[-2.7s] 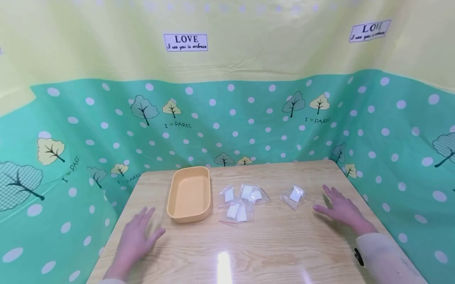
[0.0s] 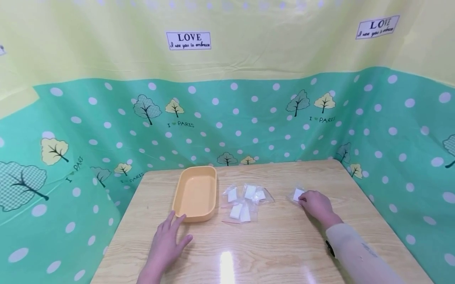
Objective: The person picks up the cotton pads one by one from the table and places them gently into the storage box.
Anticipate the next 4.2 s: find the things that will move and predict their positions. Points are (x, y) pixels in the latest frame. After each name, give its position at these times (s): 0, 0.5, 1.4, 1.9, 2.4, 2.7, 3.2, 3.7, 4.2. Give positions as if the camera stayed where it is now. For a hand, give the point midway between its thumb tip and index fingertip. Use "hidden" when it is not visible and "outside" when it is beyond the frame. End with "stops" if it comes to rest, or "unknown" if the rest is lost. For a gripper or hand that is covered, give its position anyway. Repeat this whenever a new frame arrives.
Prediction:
cotton pad in clear bag: (298, 195) (291, 185) (279, 182) (258, 184) (237, 185) (222, 188) (210, 192) (203, 199) (201, 202)
right hand: (299, 203) (291, 188) (279, 186) (258, 186) (236, 188) (220, 191) (207, 201) (199, 206) (201, 205)

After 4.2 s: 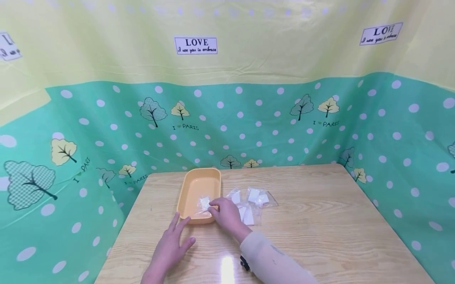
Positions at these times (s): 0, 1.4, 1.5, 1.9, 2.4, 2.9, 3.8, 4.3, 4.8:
cotton pad in clear bag: (264, 199) (264, 199) (264, 199) (264, 199) (263, 197) (268, 197) (278, 187) (247, 179) (218, 184)
right hand: (205, 207) (231, 198) (243, 195) (269, 195) (265, 200) (273, 204) (283, 189) (250, 186) (220, 191)

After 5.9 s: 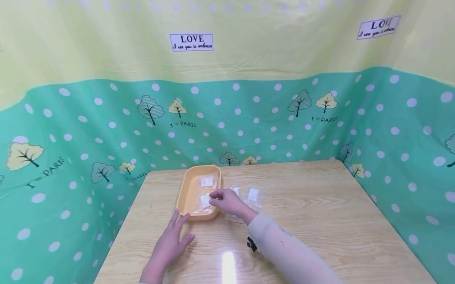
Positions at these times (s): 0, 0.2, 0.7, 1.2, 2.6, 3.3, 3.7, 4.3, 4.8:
cotton pad in clear bag: (247, 213) (247, 213) (247, 213) (247, 213) (247, 195) (224, 193) (209, 196) (196, 198) (196, 198)
right hand: (206, 200) (207, 199) (242, 195) (248, 202) (252, 184) (231, 187) (218, 189) (212, 193) (212, 194)

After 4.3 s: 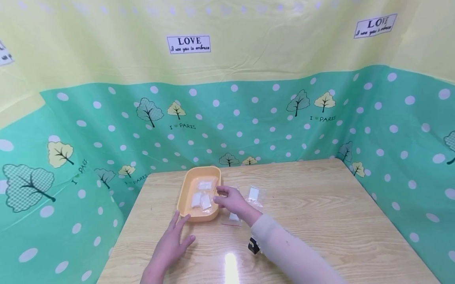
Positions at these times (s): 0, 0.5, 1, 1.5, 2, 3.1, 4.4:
cotton pad in clear bag: (254, 194) (254, 194) (254, 194) (254, 194) (253, 194) (260, 179) (209, 199)
right hand: (211, 194) (212, 195) (239, 187) (258, 196) (258, 197) (264, 183) (208, 205)

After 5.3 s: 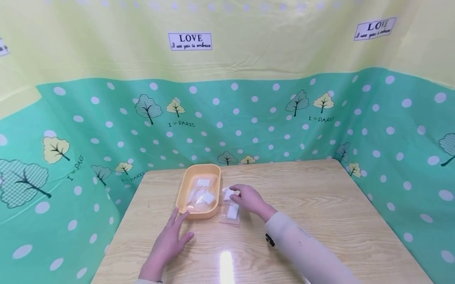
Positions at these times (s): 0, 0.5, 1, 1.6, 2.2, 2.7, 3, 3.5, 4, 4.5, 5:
cotton pad in clear bag: (232, 212) (232, 213) (234, 214) (253, 180) (237, 173) (212, 186) (202, 193) stops
cotton pad in clear bag: (228, 194) (228, 194) (228, 194) (228, 194) (228, 194) (228, 194) (228, 194) (232, 189) (238, 195) (240, 198) (242, 198)
right hand: (226, 195) (231, 211) (237, 208) (258, 176) (245, 173) (222, 183) (225, 186) (235, 196) (242, 204) (244, 204) (246, 198)

